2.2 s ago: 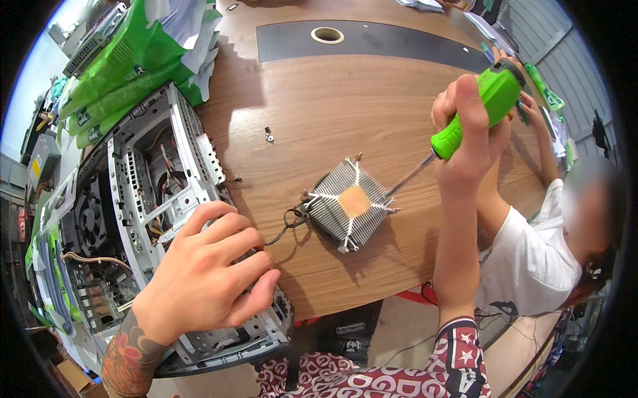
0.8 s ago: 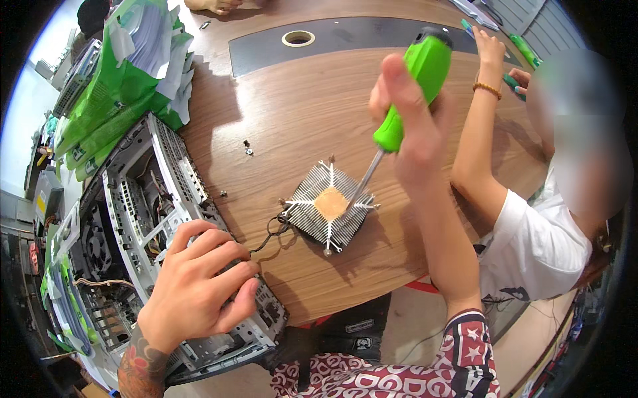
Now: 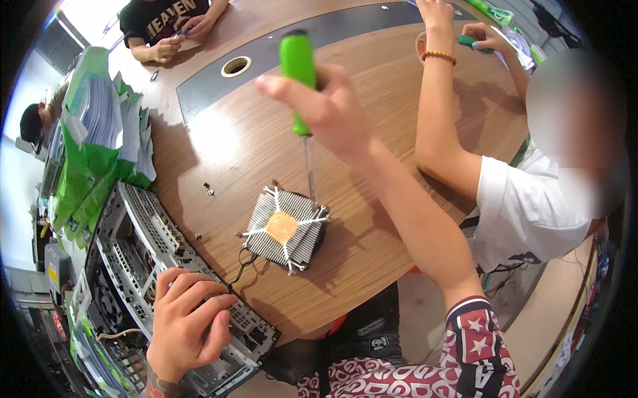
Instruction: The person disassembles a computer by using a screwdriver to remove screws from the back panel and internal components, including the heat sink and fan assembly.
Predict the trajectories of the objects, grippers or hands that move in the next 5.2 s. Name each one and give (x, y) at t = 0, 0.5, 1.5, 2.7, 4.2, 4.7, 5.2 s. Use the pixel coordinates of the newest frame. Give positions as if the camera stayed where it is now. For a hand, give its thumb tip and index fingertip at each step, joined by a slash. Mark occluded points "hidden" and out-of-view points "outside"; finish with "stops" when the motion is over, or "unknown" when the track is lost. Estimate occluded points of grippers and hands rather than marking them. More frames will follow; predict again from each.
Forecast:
green-handled screwdriver: (302, 111) (270, 127) (273, 123) (314, 97) (333, 105) (372, 78) (312, 124)
CPU heat sink and fan assembly: (283, 229) (291, 231) (293, 220) (292, 227) (319, 219) (316, 219) (299, 214)
left hand: (224, 318)/(231, 304) (294, 251)/(262, 212) (276, 247)/(271, 198) (305, 259)/(289, 194) (299, 261)/(287, 195) (305, 243)/(280, 196) (279, 194)/(278, 215)
right hand: (265, 83)/(289, 109) (241, 108)/(259, 129) (245, 98)/(268, 120) (282, 60)/(298, 91) (291, 50)/(323, 92) (363, 16)/(367, 52) (275, 77)/(299, 110)

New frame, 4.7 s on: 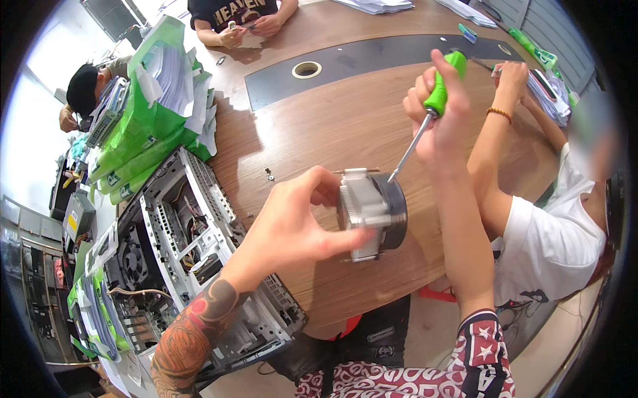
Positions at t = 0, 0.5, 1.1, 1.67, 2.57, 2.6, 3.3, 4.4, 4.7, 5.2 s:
green-handled screwdriver: (435, 105) (388, 133) (398, 129) (395, 135) (422, 127) (425, 130) (377, 135) (346, 139) (352, 138) (355, 142)
CPU heat sink and fan assembly: (371, 214) (354, 209) (366, 222) (373, 223) (380, 236) (382, 235) (360, 232) stops
left hand: (357, 233)/(341, 189) (343, 187)/(330, 208) (366, 275)/(357, 176) (359, 261)/(362, 181) (354, 272)/(372, 194) (356, 272)/(375, 195) (340, 267)/(356, 188) (329, 276)/(341, 192) (326, 275)/(343, 192) (339, 279)/(348, 184)
right hand: (436, 54)/(434, 83) (367, 89)/(378, 119) (374, 84)/(395, 110) (368, 95)/(384, 109) (410, 87)/(406, 85) (411, 89)/(406, 85) (357, 81)/(379, 112) (315, 103)/(333, 130) (329, 89)/(350, 126) (327, 98)/(346, 131)

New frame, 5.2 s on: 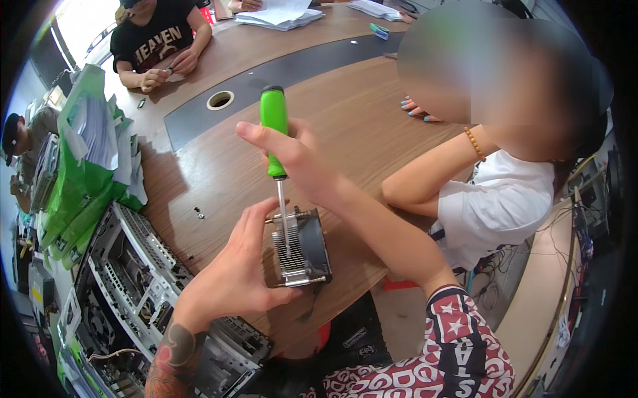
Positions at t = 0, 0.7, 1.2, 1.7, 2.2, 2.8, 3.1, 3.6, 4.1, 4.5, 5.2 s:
green-handled screwdriver: (277, 161) (293, 151) (304, 147) (308, 151) (304, 136) (294, 157) (303, 138) (296, 151) (301, 149) (306, 135) (298, 148)
left hand: (295, 295)/(280, 202) (299, 292)/(279, 229) (300, 289)/(278, 225) (308, 283)/(281, 205) (309, 284)/(290, 207) (307, 286)/(287, 209) unknown
right hand: (244, 124)/(267, 152) (260, 103)/(280, 129) (269, 106)/(280, 129) (278, 103)/(296, 123) (273, 102)/(295, 123) (260, 115)/(283, 136) (270, 101)/(293, 120) (258, 115)/(289, 135) (268, 109)/(289, 129) (273, 98)/(299, 119) (265, 109)/(290, 131)

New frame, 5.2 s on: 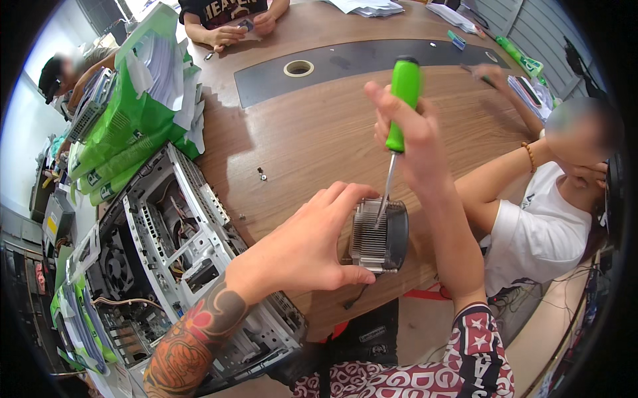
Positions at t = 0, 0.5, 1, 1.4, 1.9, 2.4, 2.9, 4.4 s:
green-handled screwdriver: (397, 135) (399, 135) (392, 138) (404, 137) (396, 145) (401, 137) (401, 139) (381, 154)
CPU heat sink and fan assembly: (379, 235) (380, 238) (381, 240) (382, 241) (383, 241) (383, 242) (382, 240) (375, 253)
right hand: (374, 88)/(391, 116) (373, 87)/(393, 115) (361, 99)/(386, 123) (377, 86)/(399, 116) (367, 97)/(391, 125) (377, 89)/(399, 116) (373, 93)/(395, 120) (349, 112)/(376, 139)

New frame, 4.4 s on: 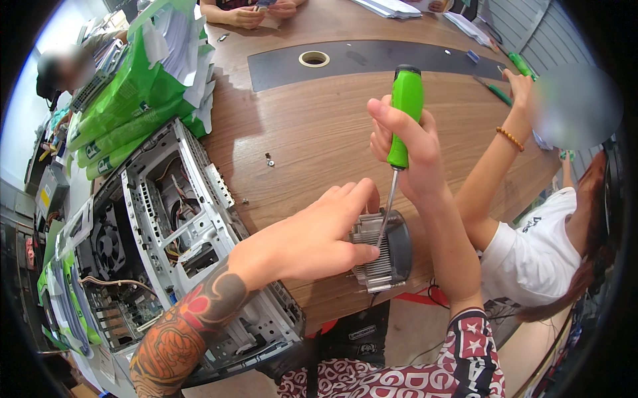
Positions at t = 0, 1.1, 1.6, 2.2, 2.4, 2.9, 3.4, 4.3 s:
green-handled screwdriver: (400, 150) (412, 108) (400, 111) (394, 107) (408, 112) (433, 148) (405, 172) (398, 178)
CPU heat sink and fan assembly: (382, 250) (343, 240) (334, 234) (340, 240) stops
left hand: (373, 252)/(370, 211) (315, 281)/(323, 191) (303, 274)/(304, 195) (162, 344)/(144, 325) (142, 341)/(131, 327) (127, 300)/(119, 278) (130, 317)/(127, 302) (126, 324)/(126, 319)
right hand: (374, 105)/(396, 135) (412, 71)/(414, 90) (400, 71)/(404, 97) (403, 69)/(400, 89) (427, 83)/(412, 101) (441, 148)/(424, 133) (412, 173)/(406, 156) (397, 173)/(389, 164)

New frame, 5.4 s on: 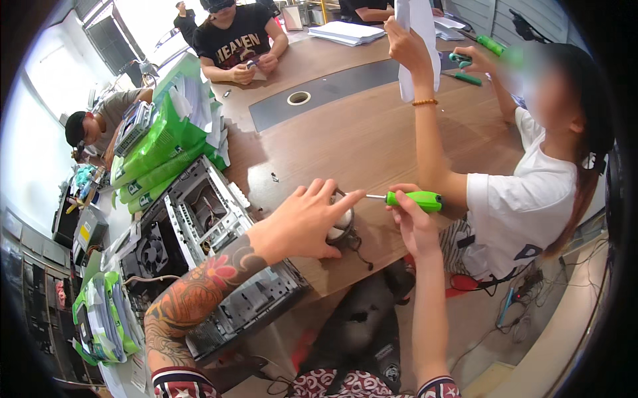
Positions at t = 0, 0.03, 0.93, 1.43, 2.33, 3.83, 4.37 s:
green-handled screwdriver: (397, 199) (398, 199) (411, 195) (399, 199) (397, 201) (373, 237) (374, 234)
CPU heat sink and fan assembly: (334, 221) (335, 221) (316, 188) (316, 187) (311, 190) stops
left hand: (332, 253)/(364, 192) (332, 251)/(363, 191) (326, 184)/(319, 163) (320, 178)/(322, 159) (303, 167)/(324, 158) (311, 173)/(322, 156) (311, 172)/(319, 159)
right hand: (399, 193)/(394, 188) (399, 193)/(394, 188) (420, 192)/(412, 184) (400, 207)/(397, 188) (420, 214)/(403, 193) (374, 259)/(379, 229) (377, 252)/(378, 227)

